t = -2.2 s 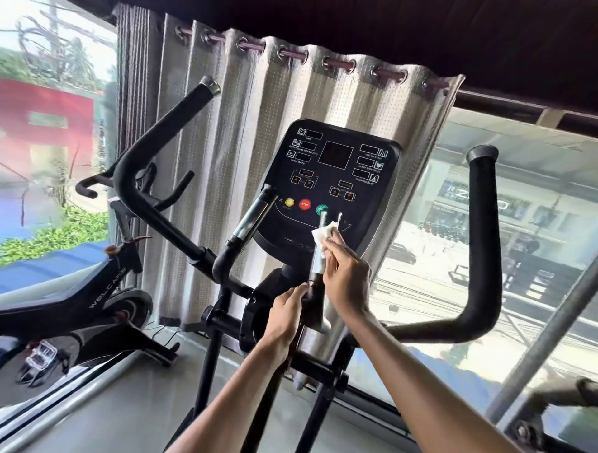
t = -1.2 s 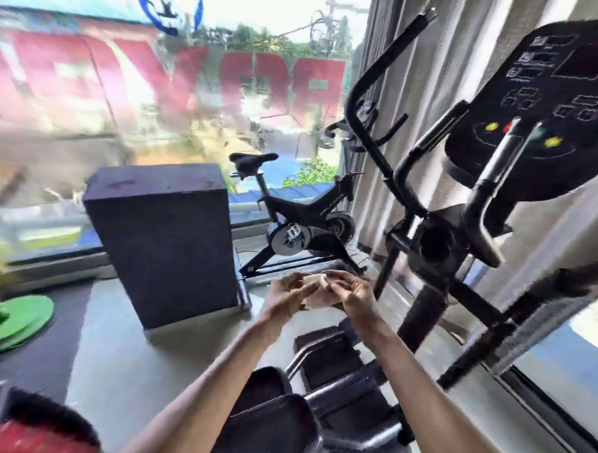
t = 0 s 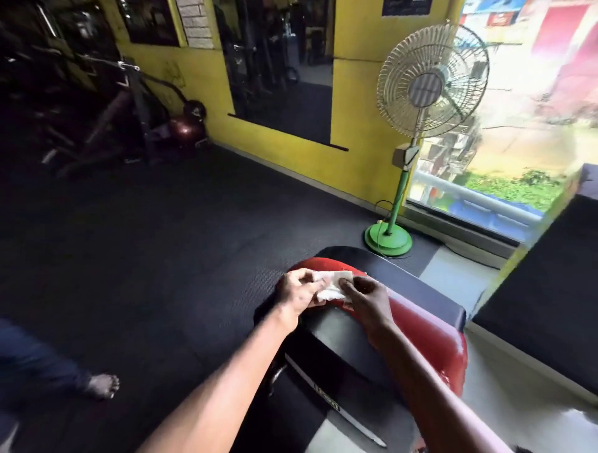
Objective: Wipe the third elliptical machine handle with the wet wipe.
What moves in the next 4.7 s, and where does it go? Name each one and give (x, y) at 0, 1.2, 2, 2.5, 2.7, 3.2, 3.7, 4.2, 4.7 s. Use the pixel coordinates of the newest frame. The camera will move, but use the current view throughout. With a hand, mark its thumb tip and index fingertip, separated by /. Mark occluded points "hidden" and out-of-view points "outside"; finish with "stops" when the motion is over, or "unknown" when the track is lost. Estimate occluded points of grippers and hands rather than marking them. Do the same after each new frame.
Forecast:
white wet wipe: (333, 285) (242, 174) (353, 152) (426, 156) (450, 164) (580, 202) outside outside hidden
left hand: (324, 283)/(320, 280) (239, 172)/(238, 168) (352, 147)/(364, 147) (423, 153)/(424, 153) (449, 153)/(451, 160) (585, 195)/(588, 192) outside outside unknown
right hand: (338, 279)/(336, 286) (247, 171)/(246, 173) (355, 149)/(362, 150) (429, 159)/(431, 158) (451, 168)/(457, 168) (589, 211)/(593, 199) outside outside unknown

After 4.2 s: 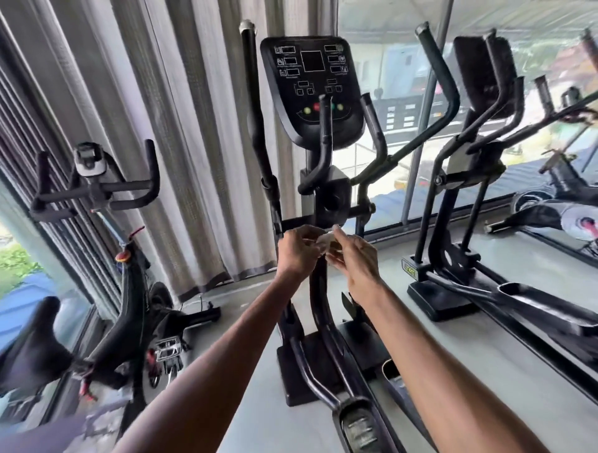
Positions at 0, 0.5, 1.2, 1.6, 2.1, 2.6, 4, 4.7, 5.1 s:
white wet wipe: (326, 241) (336, 180) (329, 139) (318, 114) (315, 133) (317, 127) (329, 94) (331, 99) (318, 116)
left hand: (325, 242)/(326, 233) (321, 177)/(325, 171) (319, 137)/(325, 139) (320, 138)/(326, 144) (319, 145)/(329, 152) (319, 145)/(329, 152) (320, 135)/(332, 145) (321, 138)/(332, 143) (322, 145)/(331, 143)
right hand: (333, 228)/(330, 238) (334, 179)/(338, 177) (327, 140)/(329, 137) (323, 121)/(320, 118) (320, 130)/(319, 129) (327, 120)/(324, 121) (332, 98)/(330, 104) (330, 105)/(329, 106) (325, 129)/(322, 119)

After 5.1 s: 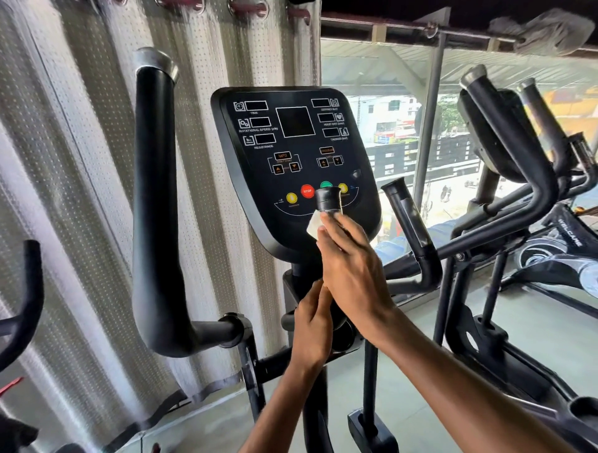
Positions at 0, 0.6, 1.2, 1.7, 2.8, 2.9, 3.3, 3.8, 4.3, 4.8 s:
white wet wipe: (316, 225) (342, 254) (338, 287) (338, 297) (327, 312) (331, 292) (325, 299) (328, 325) (342, 313) (350, 288)
left hand: (328, 283)/(345, 277) (327, 301)/(338, 288) (326, 325)/(333, 298) (325, 330)/(332, 302) (309, 334)/(324, 309) (308, 333)/(323, 309) (301, 340)/(321, 313) (317, 323)/(311, 320) (334, 316)/(329, 311) (323, 303)/(328, 293)
right hand: (332, 249)/(324, 232) (350, 269)/(344, 251) (351, 302)/(347, 289) (350, 306)/(344, 293) (349, 317)/(336, 306) (351, 300)/(340, 289) (345, 311)/(331, 299) (333, 330)/(337, 314) (356, 306)/(359, 305) (357, 285)/(359, 273)

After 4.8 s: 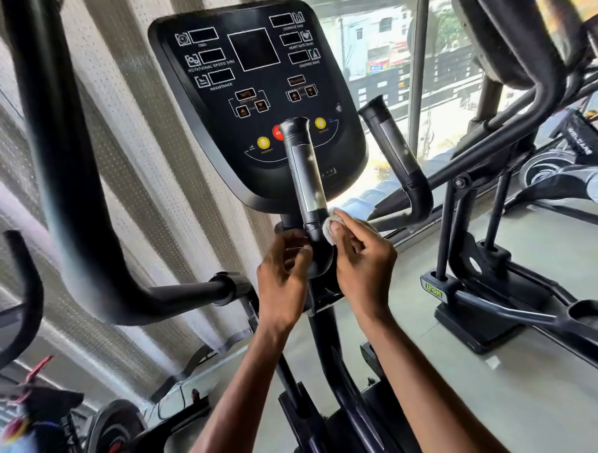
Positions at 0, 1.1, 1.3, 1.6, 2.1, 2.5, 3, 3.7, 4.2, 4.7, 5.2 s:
white wet wipe: (331, 229) (307, 143) (304, 135) (286, 117) (312, 159) (327, 255) (323, 266) (304, 264) (302, 262) (312, 257) (285, 263)
left hand: (304, 248)/(308, 238) (318, 221)/(321, 220) (320, 221)/(322, 223) (322, 221)/(323, 220) (312, 227)/(312, 223) (314, 247)/(316, 235) (325, 260)/(314, 243) (337, 266)/(324, 254) (335, 270)/(312, 253) (322, 261)/(312, 264) (318, 262)/(313, 264)
right hand: (338, 225)/(339, 212) (313, 130)/(308, 134) (315, 124)/(311, 125) (279, 114)/(280, 119) (319, 159)/(322, 149) (337, 257)/(337, 246) (324, 267)/(323, 258) (312, 269)/(308, 261) (310, 269)/(305, 262) (319, 262)/(314, 255) (291, 266)/(287, 267)

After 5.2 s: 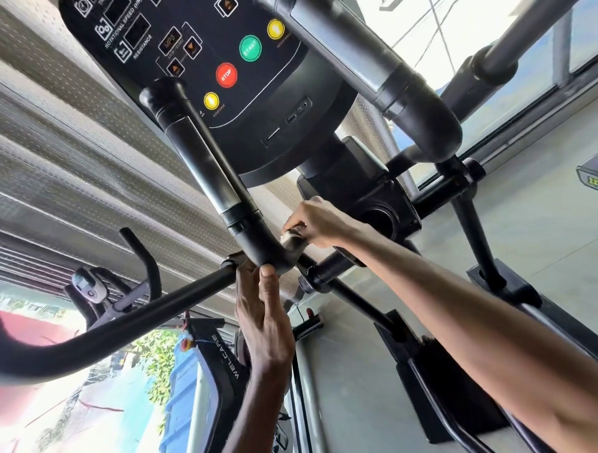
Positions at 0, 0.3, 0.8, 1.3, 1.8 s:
white wet wipe: (292, 234) (297, 237) (306, 244) (315, 251) (295, 248)
right hand: (299, 236)/(295, 238) (299, 225)/(302, 230) (313, 240)/(317, 243) (310, 248)/(307, 246) (297, 257)/(298, 238)

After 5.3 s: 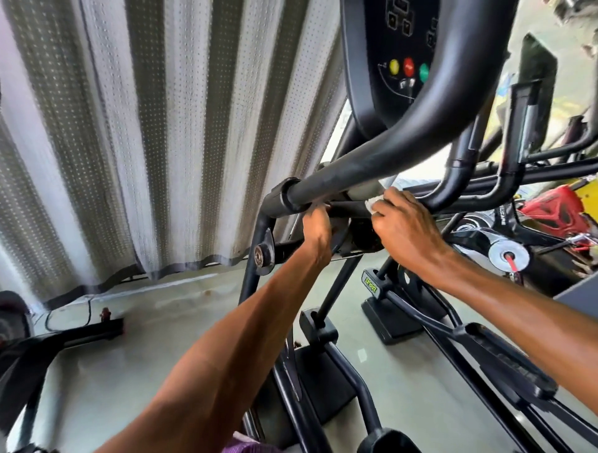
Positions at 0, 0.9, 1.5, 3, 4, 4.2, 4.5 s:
white wet wipe: (375, 203) (415, 223) (342, 222) (462, 170) (474, 110) (505, 54) (490, 53)
left hand: (327, 208)/(336, 205) (368, 193)/(380, 197) (371, 199)/(376, 204) (412, 174)/(416, 197) (460, 148)/(458, 154) (469, 144)/(458, 154) (466, 147)/(454, 155)
right hand: (400, 220)/(393, 218) (411, 222)/(417, 215) (335, 223)/(339, 215) (469, 169)/(480, 159) (476, 106)/(497, 84) (501, 51)/(524, 36) (508, 45)/(500, 42)

